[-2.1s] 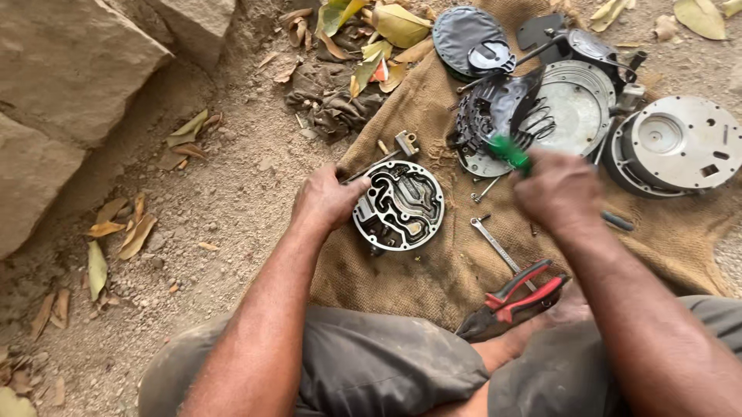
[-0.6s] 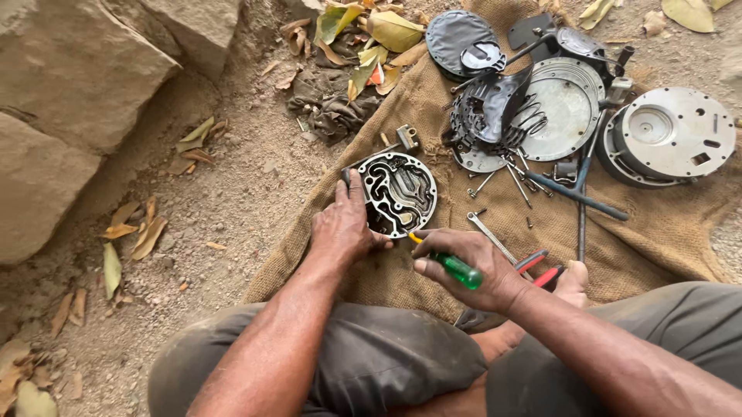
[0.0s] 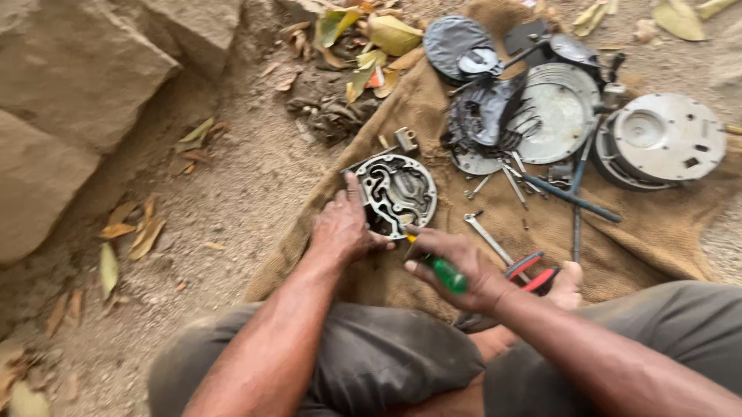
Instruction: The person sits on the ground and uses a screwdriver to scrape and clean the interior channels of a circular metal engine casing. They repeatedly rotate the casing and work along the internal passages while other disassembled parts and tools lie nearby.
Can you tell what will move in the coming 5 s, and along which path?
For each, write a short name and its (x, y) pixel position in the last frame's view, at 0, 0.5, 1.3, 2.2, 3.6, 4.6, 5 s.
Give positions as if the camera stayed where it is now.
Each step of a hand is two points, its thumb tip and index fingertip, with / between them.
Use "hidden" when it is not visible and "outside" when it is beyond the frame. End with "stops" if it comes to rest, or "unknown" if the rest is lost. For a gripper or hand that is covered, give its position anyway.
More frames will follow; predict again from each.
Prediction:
round metal casing with maze-like channels: (394, 196) (394, 197) (394, 197) (390, 178) (398, 180) (393, 190) (396, 184)
green-handled screwdriver: (432, 262) (426, 250) (457, 230) (435, 235) (449, 206) (451, 219) (454, 211)
left hand: (391, 250)/(343, 171) (393, 251)/(345, 167) (395, 250)/(345, 170) (392, 228)/(341, 158) stops
right hand: (406, 265)/(412, 253) (406, 257)/(414, 245) (422, 224)/(420, 235) (411, 230)/(409, 217) (427, 212)/(426, 208) (427, 226)/(420, 220) (428, 225)/(423, 217)

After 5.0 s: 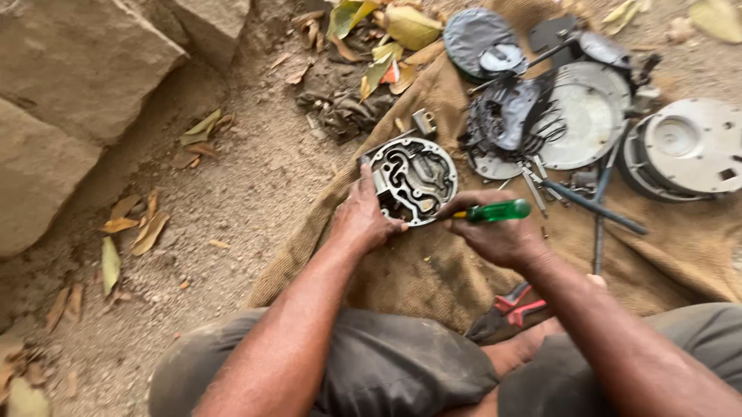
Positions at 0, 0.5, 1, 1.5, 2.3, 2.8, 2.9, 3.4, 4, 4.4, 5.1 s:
green-handled screwdriver: (473, 213) (481, 215) (468, 254) (463, 254) (470, 209) (485, 206) (480, 198) (461, 236) (443, 218) (470, 204) (461, 198)
right hand: (445, 227)/(440, 218) (440, 222)/(434, 213) (432, 242)/(426, 232) (435, 238)/(422, 227) (432, 220)/(425, 216) (440, 213)/(436, 208) (442, 215)/(438, 210) (425, 227)/(417, 220) (433, 223)/(430, 216) (434, 220)/(433, 215) (433, 217)/(423, 213)

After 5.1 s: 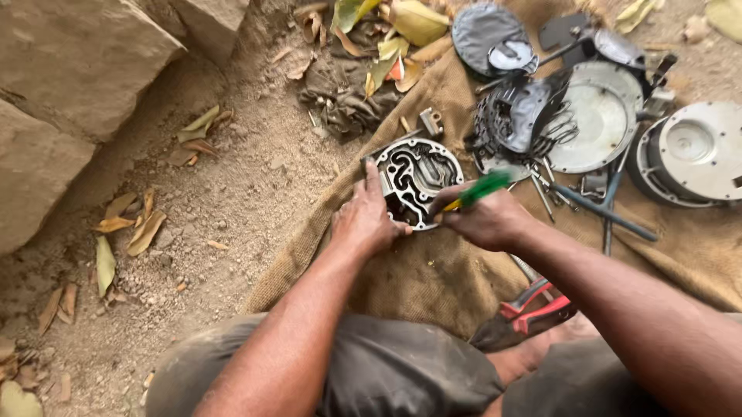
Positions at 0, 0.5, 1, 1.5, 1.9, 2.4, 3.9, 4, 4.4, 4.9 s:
green-handled screwdriver: (466, 198) (490, 197) (456, 206) (486, 197) (477, 211) (468, 195) (470, 210) (459, 208) (473, 222) (485, 193)
right hand: (437, 217)/(427, 213) (439, 216)/(432, 211) (437, 216)/(432, 211) (445, 202)/(439, 199) (439, 210)/(435, 206) (426, 201)/(420, 195) (429, 219)/(424, 210) (426, 212)/(421, 204) (435, 219)/(429, 211) (444, 211)/(440, 208)

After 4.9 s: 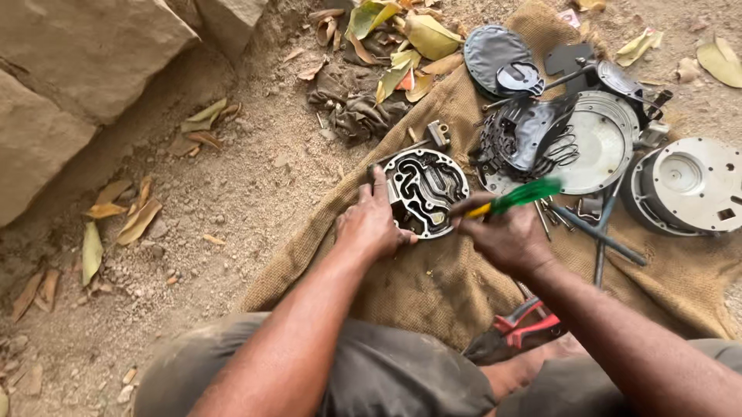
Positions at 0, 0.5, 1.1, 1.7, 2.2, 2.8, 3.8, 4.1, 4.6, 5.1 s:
round metal casing with maze-like channels: (424, 193) (431, 189) (433, 189) (428, 188) (431, 188) (434, 187) (431, 186) (440, 178) (432, 203) (423, 196)
green-handled screwdriver: (499, 205) (494, 210) (509, 213) (503, 201) (487, 231) (515, 214) (524, 193) (520, 199) (524, 193) (491, 209)
left hand: (418, 235)/(375, 160) (424, 239)/(377, 161) (422, 237)/(377, 161) (420, 236)/(375, 160) (421, 234)/(375, 157) (422, 234)/(377, 159) (423, 190)/(374, 152) (410, 165)/(391, 143) (413, 186)/(395, 148) (411, 162)/(395, 150)
right hand: (456, 220)/(452, 216) (451, 225)/(450, 221) (453, 221)/(449, 218) (466, 226)/(461, 220) (461, 234)/(451, 223) (463, 216)/(459, 207) (492, 190)/(491, 187) (491, 199)/(492, 193) (493, 190)/(494, 193) (461, 203)/(469, 207)

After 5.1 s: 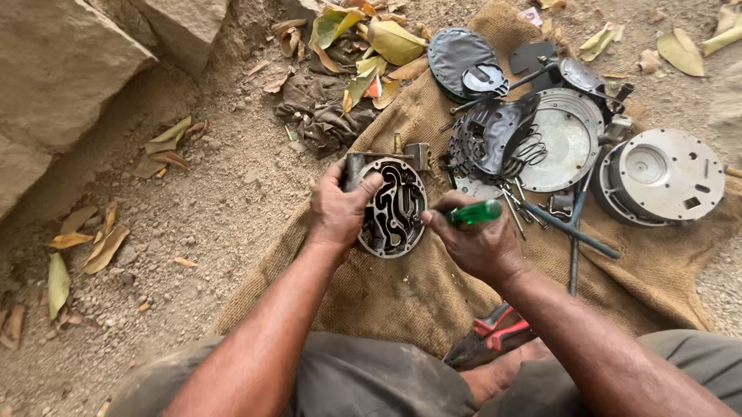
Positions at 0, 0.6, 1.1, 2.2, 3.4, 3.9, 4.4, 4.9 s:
round metal casing with maze-like channels: (390, 207) (385, 206) (382, 209) (383, 214) (390, 206) (387, 217) (382, 206) (377, 218)
green-handled screwdriver: (454, 217) (464, 221) (462, 219) (470, 223) (467, 231) (472, 230) (478, 211) (487, 222)
left hand: (374, 175)/(359, 162) (365, 181)/(346, 167) (361, 182)/(343, 168) (360, 184)/(348, 174) (375, 182)/(352, 165) (371, 188)/(344, 162) (365, 183)/(343, 164) (353, 196)/(335, 186)
right hand: (425, 212)/(433, 215) (435, 212)/(438, 214) (426, 217)/(432, 221) (442, 211)/(441, 217) (432, 231)/(436, 227) (434, 231)/(439, 230) (443, 223)/(450, 219) (450, 220)/(455, 217)

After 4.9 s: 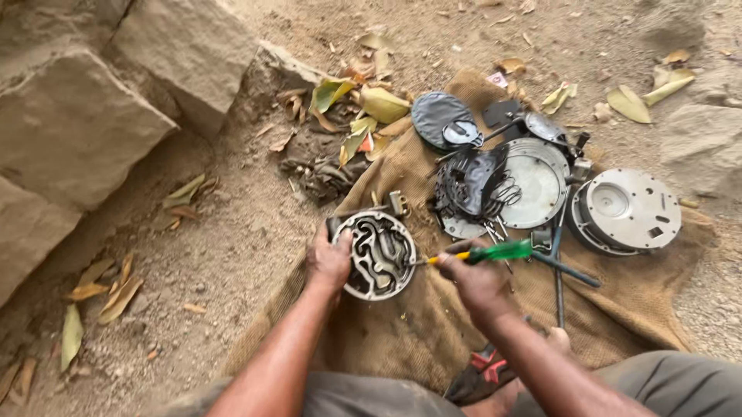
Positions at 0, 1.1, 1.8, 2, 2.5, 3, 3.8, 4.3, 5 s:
green-handled screwdriver: (475, 255) (439, 258) (433, 268) (432, 266) (463, 246) (439, 240) (433, 237) (439, 233) (432, 254)
left hand: (353, 235)/(336, 226) (393, 350)/(390, 327) (371, 348)/(365, 316) (365, 333)/(359, 298) (361, 257)/(322, 204) (393, 293)/(333, 215) stops
right hand: (442, 255)/(447, 251) (410, 261)/(416, 260) (409, 266)/(415, 262) (409, 266)/(416, 261) (432, 243)/(434, 240) (409, 238)/(408, 230) (400, 226)/(404, 231) (404, 220)/(405, 221) (403, 242)/(406, 246)

